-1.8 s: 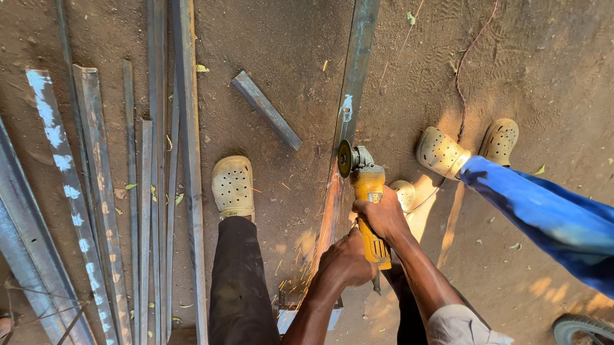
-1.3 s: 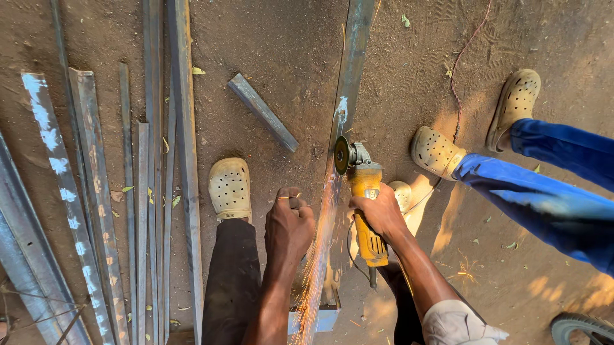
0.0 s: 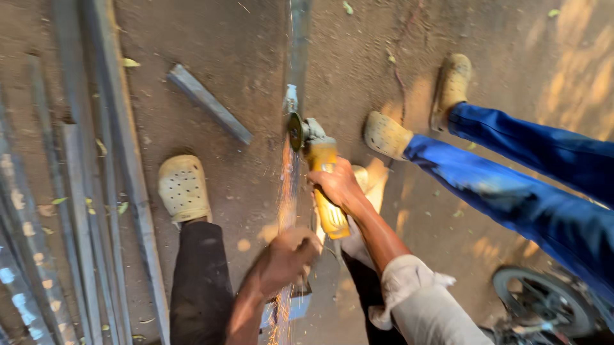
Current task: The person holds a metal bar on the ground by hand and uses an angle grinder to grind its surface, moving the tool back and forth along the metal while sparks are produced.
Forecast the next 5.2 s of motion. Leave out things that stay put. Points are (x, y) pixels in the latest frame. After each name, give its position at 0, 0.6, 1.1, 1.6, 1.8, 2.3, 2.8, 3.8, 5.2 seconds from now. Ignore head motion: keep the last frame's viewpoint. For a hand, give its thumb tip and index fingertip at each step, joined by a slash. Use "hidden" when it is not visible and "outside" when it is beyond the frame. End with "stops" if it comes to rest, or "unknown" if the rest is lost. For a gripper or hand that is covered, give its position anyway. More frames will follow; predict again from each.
yellow angle grinder: (323, 172) (325, 170) (326, 165) (328, 159) (328, 157) (328, 155) (328, 153) (322, 204) (326, 161)
left hand: (309, 244)/(310, 238) (285, 308)/(282, 301) (213, 329)/(205, 325) (226, 323)/(215, 318) (232, 309)/(220, 302) (284, 221)/(279, 211) (263, 204)/(261, 196) (243, 197)/(238, 189) (244, 192)/(240, 185)
right hand: (310, 177)/(313, 179) (311, 174)/(314, 177) (311, 171)/(314, 173) (311, 164)/(315, 169) (311, 163)/(315, 169) (312, 157)/(314, 165) (314, 159)/(316, 166) (309, 209)/(313, 208) (310, 163)/(315, 173)

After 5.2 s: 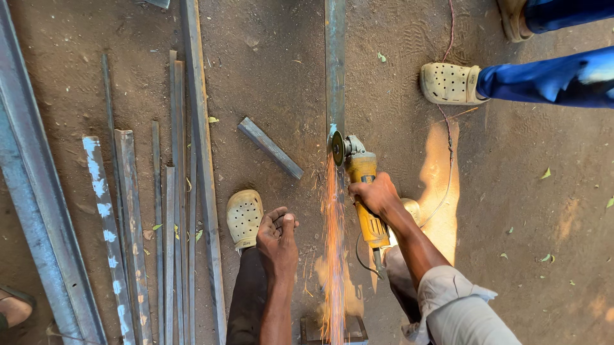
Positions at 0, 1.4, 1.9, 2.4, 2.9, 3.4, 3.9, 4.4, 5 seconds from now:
yellow angle grinder: (365, 186) (365, 234) (365, 195) (365, 186) (365, 225) (366, 221) (366, 219) (367, 219) (364, 213)
left hand: (290, 213)/(288, 208) (293, 212)/(290, 208) (292, 212)/(289, 207) (302, 215)/(298, 212) (373, 241)/(358, 240) (396, 243)/(390, 262) (394, 248)/(391, 264) (393, 243)/(389, 253) (390, 240)/(387, 249)
right hand: (349, 188)/(355, 198) (351, 239)/(359, 235) (351, 199)/(356, 202) (350, 189)/(360, 197) (352, 228)/(360, 226) (347, 218)/(354, 222) (535, 151)/(585, 112) (548, 127)/(574, 57) (353, 217)/(356, 216)

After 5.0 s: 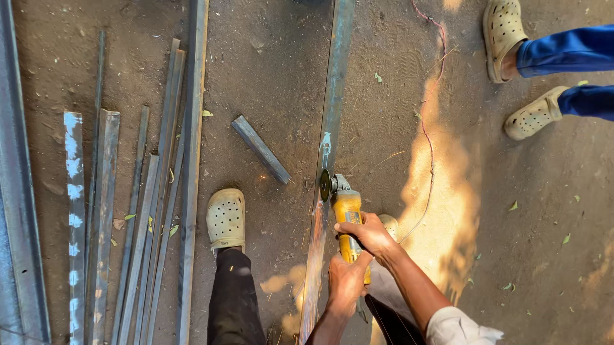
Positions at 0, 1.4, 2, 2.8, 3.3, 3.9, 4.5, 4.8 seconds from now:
yellow angle grinder: (348, 223) (353, 190) (353, 196) (346, 237) (347, 241) (347, 241) (351, 205) (352, 192)
left hand: (371, 252)/(367, 260) (292, 210)/(282, 209) (289, 210)/(278, 209) (286, 202)/(275, 200) stops
right hand: (337, 226)/(340, 226) (341, 194)/(344, 199) (340, 198)/(345, 201) (335, 239)/(338, 242) (336, 244)/(340, 249) (335, 243)/(339, 248) (339, 207)/(343, 211) (341, 196)/(344, 200)

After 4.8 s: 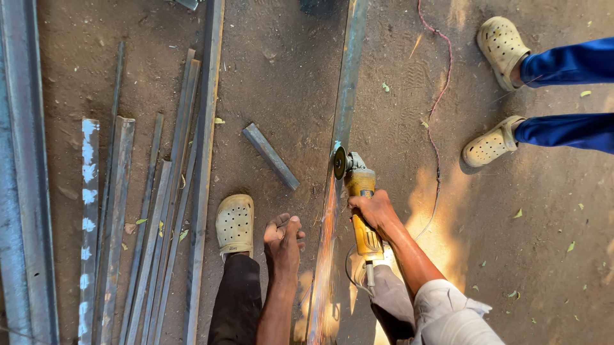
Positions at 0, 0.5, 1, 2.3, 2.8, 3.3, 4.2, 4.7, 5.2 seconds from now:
yellow angle grinder: (362, 199) (364, 196) (361, 220) (358, 246) (358, 247) (360, 226) (363, 208) (358, 249) (362, 218)
left hand: (297, 210)/(289, 207) (299, 211)/(294, 210) (301, 217)/(296, 215) (301, 220)/(300, 221) stops
right hand: (351, 203)/(353, 207) (350, 201)/(354, 204) (349, 222)/(353, 224) (346, 250)/(350, 253) (346, 251)/(350, 256) (347, 229)/(352, 233) (352, 211)/(354, 215) (346, 251)/(351, 253) (350, 222)/(353, 223)

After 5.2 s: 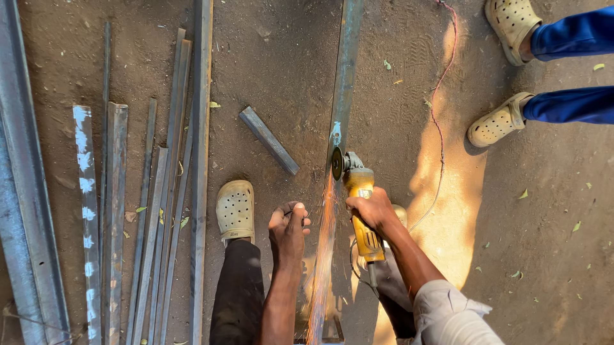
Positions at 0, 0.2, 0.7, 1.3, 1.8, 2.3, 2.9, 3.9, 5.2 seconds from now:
yellow angle grinder: (362, 199) (363, 187) (362, 198) (360, 221) (364, 181) (364, 178) (361, 203) (359, 231) (362, 215)
right hand: (350, 204)/(353, 205) (352, 190)/(355, 195) (350, 201)/(355, 205) (349, 225)/(353, 229) (352, 184)/(355, 190) (351, 184)/(354, 184) (349, 206)/(354, 208) (346, 233)/(351, 236) (349, 217)/(354, 219)

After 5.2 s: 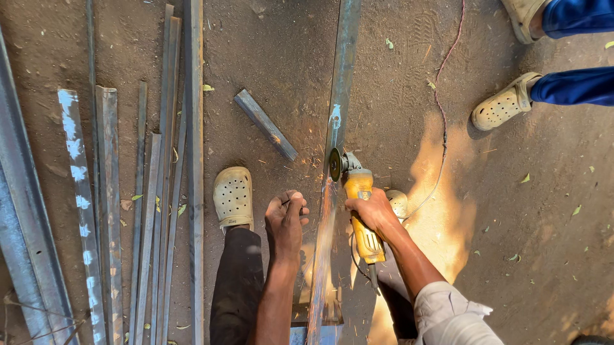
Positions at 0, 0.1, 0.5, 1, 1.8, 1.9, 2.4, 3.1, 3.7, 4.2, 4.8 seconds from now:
yellow angle grinder: (361, 201) (361, 195) (362, 175) (361, 183) (357, 217) (357, 216) (362, 185) (362, 185) (358, 210) (357, 214) (363, 171)
left hand: (298, 193)/(298, 194) (301, 192)/(301, 193) (342, 204)/(338, 196) (372, 220)/(357, 220) (369, 249)/(358, 255) (368, 247)/(358, 251) (373, 237)/(357, 225) (383, 248)/(362, 239) (384, 259)/(351, 240) (377, 262)/(346, 238) (374, 238)/(348, 217)
right hand: (348, 203)/(353, 205) (348, 197)/(355, 199) (349, 176)/(354, 183) (348, 185)/(352, 190) (345, 220)/(351, 225) (345, 218)/(352, 223) (346, 186)/(352, 192) (347, 187)/(353, 194) (347, 213)/(351, 218) (345, 216)/(350, 220) (347, 172)/(351, 178)

